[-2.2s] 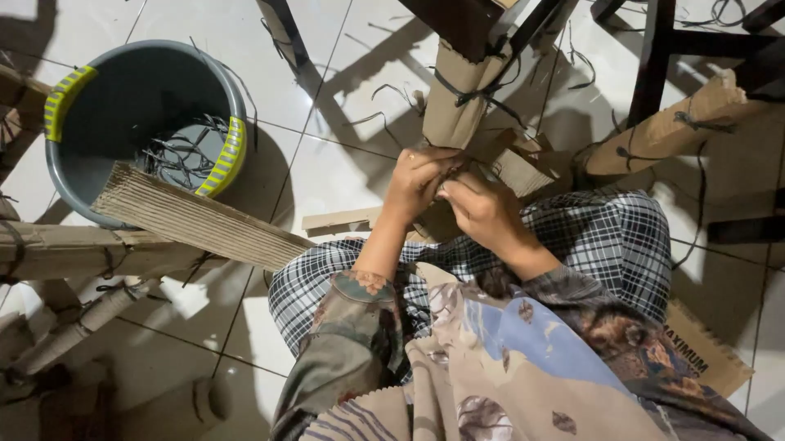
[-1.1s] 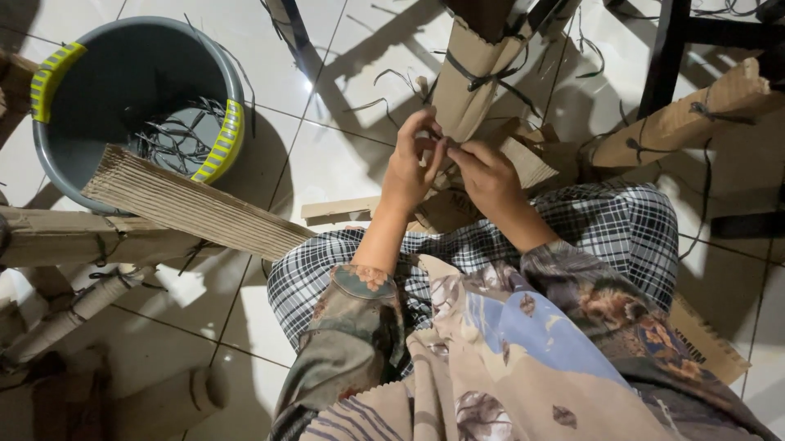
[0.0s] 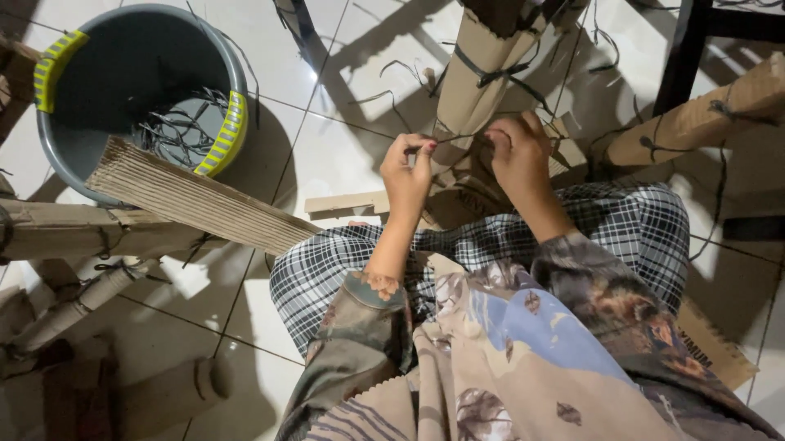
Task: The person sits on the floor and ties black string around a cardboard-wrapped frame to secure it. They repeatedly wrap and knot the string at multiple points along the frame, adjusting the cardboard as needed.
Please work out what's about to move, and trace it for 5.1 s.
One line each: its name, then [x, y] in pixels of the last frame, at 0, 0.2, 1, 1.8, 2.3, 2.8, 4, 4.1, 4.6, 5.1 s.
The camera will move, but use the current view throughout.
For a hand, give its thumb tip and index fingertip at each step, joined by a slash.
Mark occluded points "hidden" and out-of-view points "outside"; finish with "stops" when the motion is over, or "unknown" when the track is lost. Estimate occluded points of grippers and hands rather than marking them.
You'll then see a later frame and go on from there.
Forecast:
black string: [454, 137] [455, 138] [474, 151] [459, 135] [448, 134] stops
left hand: [431, 140]/[431, 146] [432, 142]/[430, 145] [475, 137]/[467, 145] [460, 141]/[455, 138] [452, 152]/[428, 117] [451, 149]/[421, 129] [430, 210]/[429, 206] [413, 209]/[411, 200] [424, 225]/[408, 206] [456, 267]/[443, 263]
right hand: [493, 129]/[491, 134] [487, 121]/[489, 126] [479, 156]/[483, 153] [471, 143]/[462, 139] [472, 138]/[455, 135] [467, 144]/[461, 148] [463, 186]/[471, 189] [467, 194]/[474, 194] [510, 173]/[511, 173] [502, 202]/[502, 195]

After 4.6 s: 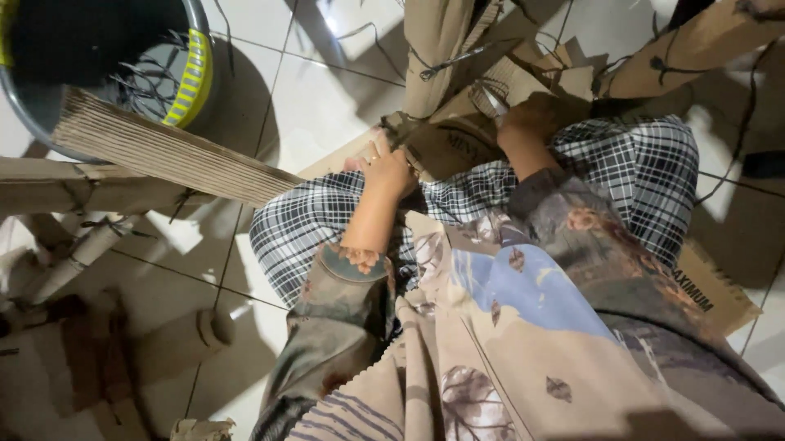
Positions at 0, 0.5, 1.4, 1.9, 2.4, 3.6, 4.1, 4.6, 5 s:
thin grey-black string: hidden hidden hidden [374, 118] [428, 129] [469, 152] hidden hidden hidden
torn cardboard scrap: hidden hidden hidden hidden [543, 62] [543, 62] [543, 62] [539, 67] [531, 90]
left hand: [415, 172]/[398, 153] [450, 217]/[438, 213] [369, 126]/[365, 126] [369, 107]/[376, 109] [392, 107]/[401, 111] [422, 134]/[420, 138] [453, 179]/[440, 177] [474, 169]/[468, 161] [479, 172]/[474, 163]
right hand: [509, 110]/[512, 111] [503, 145]/[503, 137] [378, 103]/[387, 83] [372, 137]/[369, 123] [462, 128]/[459, 125] [505, 153]/[508, 153] [517, 135]/[536, 117] [541, 102]/[569, 80] [512, 115]/[519, 102]

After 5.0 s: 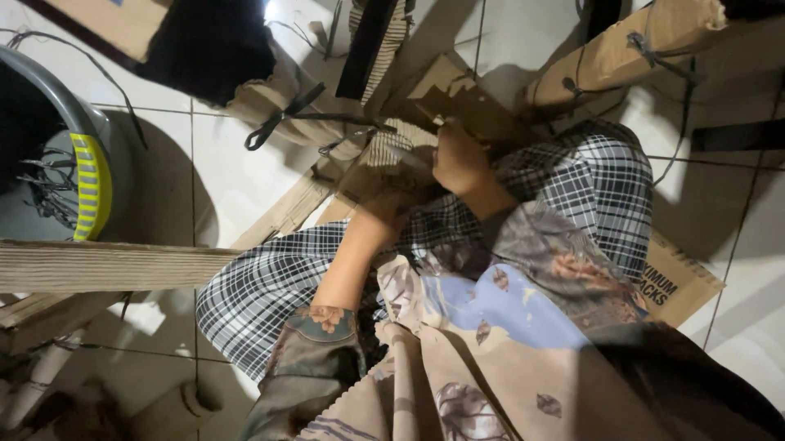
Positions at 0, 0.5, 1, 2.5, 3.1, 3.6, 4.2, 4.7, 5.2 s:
long black string: [684, 120] [684, 120] [684, 120] [705, 147] [690, 120] [536, 190] [392, 174] [428, 151] [465, 91]
torn cardboard scrap: [460, 104] [461, 83] [461, 83] [461, 83] [461, 83] hidden hidden hidden hidden
small corrugated cardboard piece: hidden [436, 159] [448, 156] [445, 123] stops
left hand: [417, 214]/[413, 202] [421, 168]/[413, 160] [430, 174]/[416, 165] [609, 242]/[621, 238] [616, 212]/[645, 174] [490, 221]/[496, 217] [311, 186]/[310, 167] [316, 186]/[299, 165] [307, 178]/[289, 163]
right hand: [438, 149]/[445, 131] [442, 200]/[435, 172] [436, 222]/[426, 209] [641, 189]/[651, 189] [645, 202]/[649, 195] [491, 239]/[507, 179] [457, 162]/[454, 159] [505, 119]/[498, 116] [510, 102]/[499, 108]

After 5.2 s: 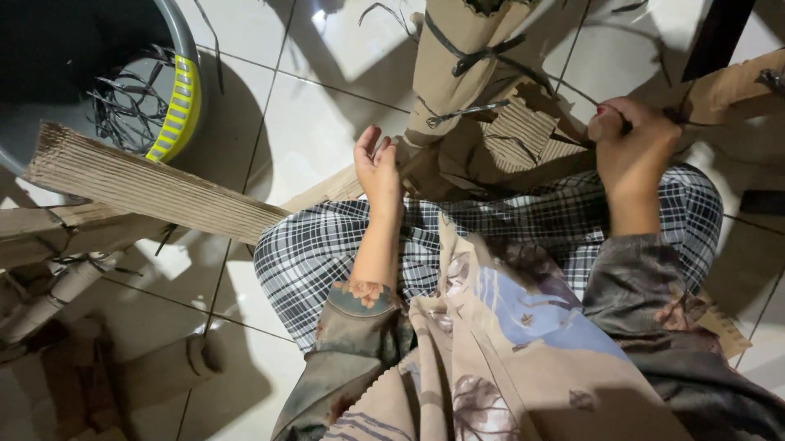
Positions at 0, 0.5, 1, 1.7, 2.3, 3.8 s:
long black string: [570, 92] [511, 91] [412, 116] [428, 150] [443, 169] [424, 145]
left hand: [389, 147]/[372, 130] [397, 146]/[375, 127] [405, 120]/[401, 107] [405, 161]/[407, 165] [463, 162]/[463, 160] [402, 140]/[396, 139]
right hand: [615, 110]/[600, 115] [543, 109]/[536, 104] [489, 105]/[492, 105] [443, 146]/[450, 146] [453, 191]/[447, 182] [451, 169]/[446, 171]

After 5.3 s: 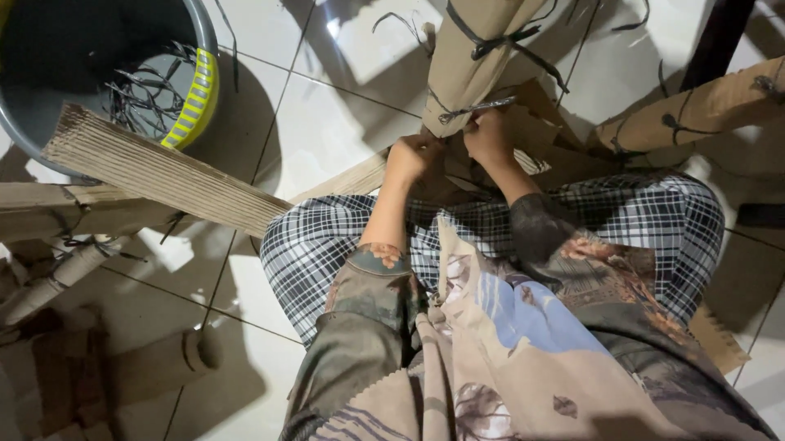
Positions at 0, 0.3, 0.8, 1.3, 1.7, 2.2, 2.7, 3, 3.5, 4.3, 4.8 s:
dark wooden stool wrapped in cardboard: [478, 34] [478, 34] [478, 34] [478, 34] [478, 34] [478, 34] [478, 34] [478, 34] [478, 34] [478, 34] outside
long black string: [446, 141] [449, 140] [444, 147] [448, 146] [443, 138] [438, 137] [431, 131] [432, 131] [436, 133] [428, 140] [425, 136]
left hand: [440, 144]/[439, 145] [446, 144]/[445, 140] [443, 137]/[441, 134] [455, 138]/[447, 134] [449, 143]/[441, 137] [438, 146]/[434, 139] [443, 142]/[438, 140] [441, 151]/[444, 138] [435, 144]/[441, 134] [404, 143]/[392, 138] [435, 133]/[407, 107]
right hand: [469, 124]/[466, 130] [468, 123]/[468, 129] [449, 159]/[448, 157] [452, 150]/[455, 143] [444, 144]/[449, 137] [443, 138]/[443, 135] [445, 143]/[444, 135] [443, 142]/[444, 130] [441, 133]/[443, 133] [458, 118]/[458, 124] [437, 133]/[443, 134]

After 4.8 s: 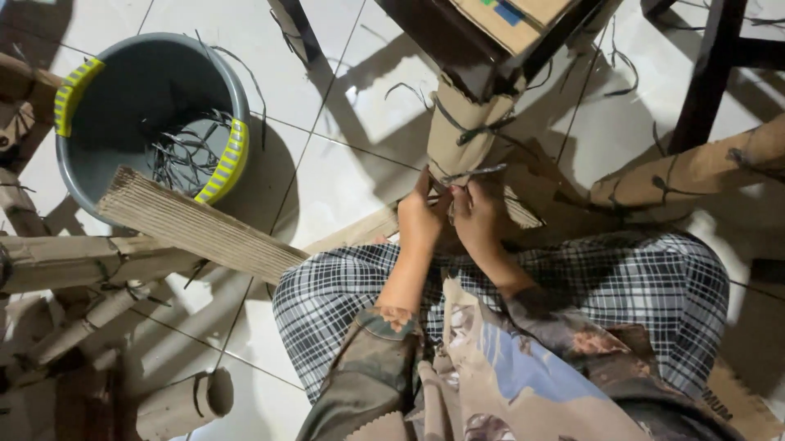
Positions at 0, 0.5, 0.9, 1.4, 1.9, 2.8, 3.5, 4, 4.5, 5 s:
dark wooden stool wrapped in cardboard: [491, 67] [382, 62] [374, 30] stops
long black string: [444, 191] [387, 179] [368, 186] [368, 186] [368, 186] hidden hidden hidden hidden hidden
long brown cardboard sheet: hidden [486, 106] [486, 106] [489, 120] [548, 140] [496, 66] [470, 141] [448, 141] [467, 132] [458, 137]
short black string: hidden hidden hidden hidden hidden hidden hidden hidden [501, 186] [485, 178]
left hand: [453, 188]/[427, 163] [373, 169]/[368, 158] [432, 206]/[434, 194] [446, 191]/[427, 148] [468, 173]/[468, 164] [456, 74]/[431, 92] [419, 159]/[403, 165] [404, 130]/[400, 117] [438, 161]/[413, 126] [490, 222]/[480, 189]
right hand: [455, 186]/[460, 187] [392, 183]/[393, 174] [428, 168]/[433, 160] [483, 178]/[485, 173] [622, 127]/[613, 107] [494, 38]/[489, 50] [448, 117]/[465, 137] [464, 144]/[456, 116] [509, 156]/[513, 152] [499, 198]/[498, 192]

